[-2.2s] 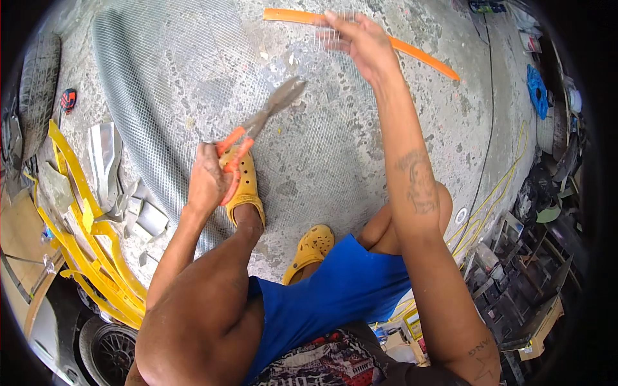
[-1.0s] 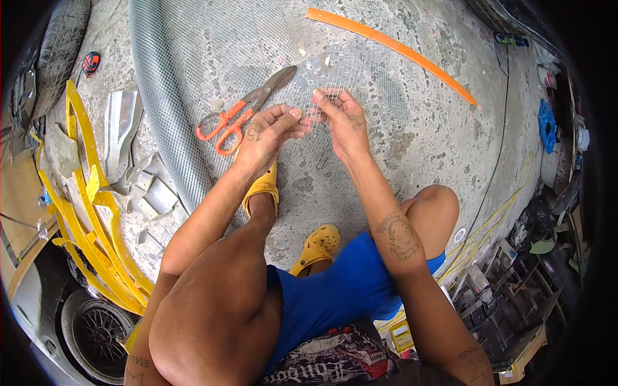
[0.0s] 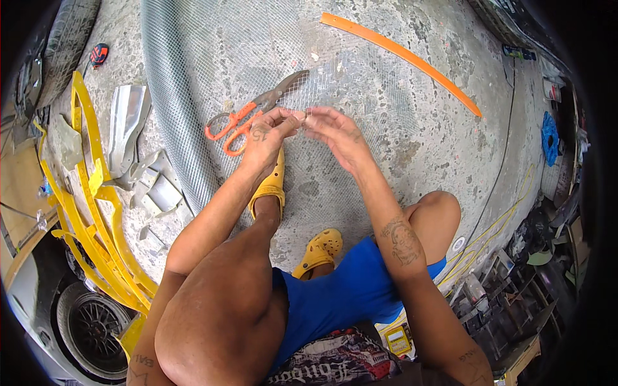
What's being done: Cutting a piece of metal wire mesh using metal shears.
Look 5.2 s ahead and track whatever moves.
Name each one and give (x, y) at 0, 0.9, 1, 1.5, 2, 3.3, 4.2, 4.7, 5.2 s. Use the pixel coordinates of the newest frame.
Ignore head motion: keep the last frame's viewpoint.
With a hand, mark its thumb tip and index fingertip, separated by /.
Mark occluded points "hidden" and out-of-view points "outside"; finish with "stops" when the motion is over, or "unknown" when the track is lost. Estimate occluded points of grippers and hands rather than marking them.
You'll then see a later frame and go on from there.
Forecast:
orange-handled metal shears: (261, 103) (262, 104) (260, 102) (257, 103) (266, 117) (311, 149) (307, 146) stops
cut strip of wire mesh: (309, 95) (331, 80) (331, 77) (382, 111) (348, 109) (403, 112) (394, 106) (396, 105) (394, 100)
left hand: (298, 118)/(299, 118) (240, 130)/(233, 116) (238, 131)/(230, 118) (237, 138)/(225, 127) (249, 159)/(241, 153) (278, 190)/(281, 165) (278, 189)/(280, 167) (279, 185)/(275, 169) (277, 184)/(275, 154)
right hand: (316, 113)/(313, 109) (330, 83)/(331, 70) (333, 82)/(334, 68) (382, 103)/(386, 90) (343, 130)/(340, 118) (379, 123)/(390, 113) (368, 122)/(378, 112) stops

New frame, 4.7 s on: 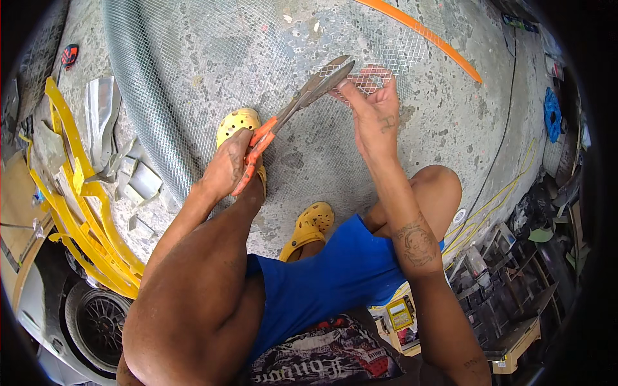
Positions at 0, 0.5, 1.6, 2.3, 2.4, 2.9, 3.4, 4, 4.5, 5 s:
orange-handled metal shears: (282, 116) (285, 113) (285, 112) (285, 114) (288, 112) (288, 112) (287, 112) (295, 110) stops
cut strip of wire mesh: (382, 62) (379, 56) (397, 51) (392, 56) (394, 58) (394, 60) (394, 60) (413, 60) (418, 59) (418, 58)
left hand: (256, 160)/(252, 142) (255, 158)/(251, 127) (257, 156)/(254, 140) (256, 157)/(252, 144) (257, 157)/(253, 142) (253, 156)/(253, 138) (252, 156)/(252, 140) (257, 160)/(259, 133) stops
right hand: (344, 80)/(360, 70) (348, 78)/(364, 67) (354, 75)/(371, 62) (348, 77)/(366, 66) (348, 77)/(366, 66) (345, 78)/(365, 69) (341, 79)/(361, 71) (350, 84)/(371, 76) stops

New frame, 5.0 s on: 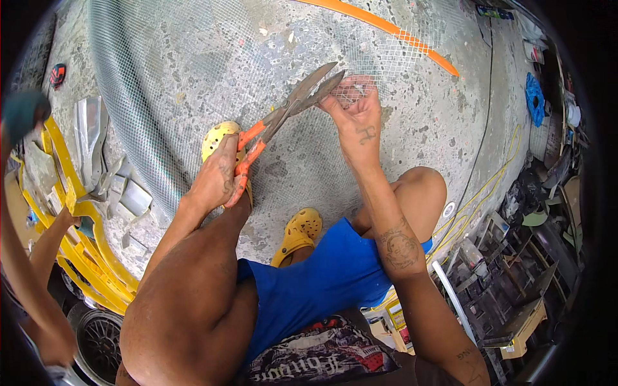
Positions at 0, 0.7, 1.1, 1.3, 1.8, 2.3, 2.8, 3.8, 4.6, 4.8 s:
cut strip of wire mesh: (386, 58) (384, 51) (380, 53) (381, 53) (378, 50) (382, 57) (378, 63) (373, 74) stops
left hand: (242, 165)/(241, 144) (242, 167)/(242, 158) (242, 170)/(241, 161) (244, 169)/(242, 158) (245, 172)/(244, 159) (251, 178)/(247, 166) (241, 173)/(243, 146) (243, 165)/(239, 137) (244, 166)/(243, 153) (249, 166)/(247, 155)
right hand: (323, 95)/(339, 84) (316, 97)/(333, 88) (312, 98)/(328, 89) (309, 100)/(324, 94) (307, 98)/(325, 90) (316, 92)/(331, 82) (338, 80)/(342, 81) (337, 99)/(341, 92) (335, 99)/(337, 97) (331, 100)/(335, 95)

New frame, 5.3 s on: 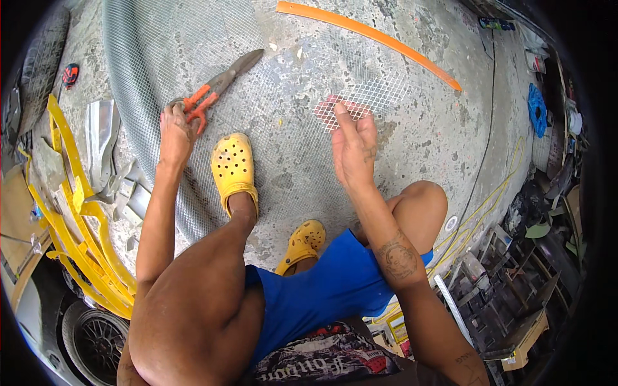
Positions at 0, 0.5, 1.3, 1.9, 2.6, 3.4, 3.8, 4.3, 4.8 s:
cut strip of wire mesh: (369, 96) (319, 115) (335, 127) (344, 109) (339, 111) (368, 79) (372, 79) (297, 87) (315, 81)
left hand: (198, 116)/(189, 100) (295, 124)/(294, 116) (293, 135)/(294, 127) (291, 135)/(291, 126) (288, 131)/(285, 136) (345, 350)/(372, 334) (320, 343)/(358, 332) (275, 104)/(282, 107) (251, 90)/(250, 96)
right hand: (343, 108)/(345, 103) (322, 118)/(321, 105) (322, 125)/(315, 116) (354, 101)/(344, 87) (338, 107)/(328, 97) (370, 85)/(377, 78) (370, 93)/(378, 88) (287, 129)/(290, 121) (357, 111)/(349, 109)

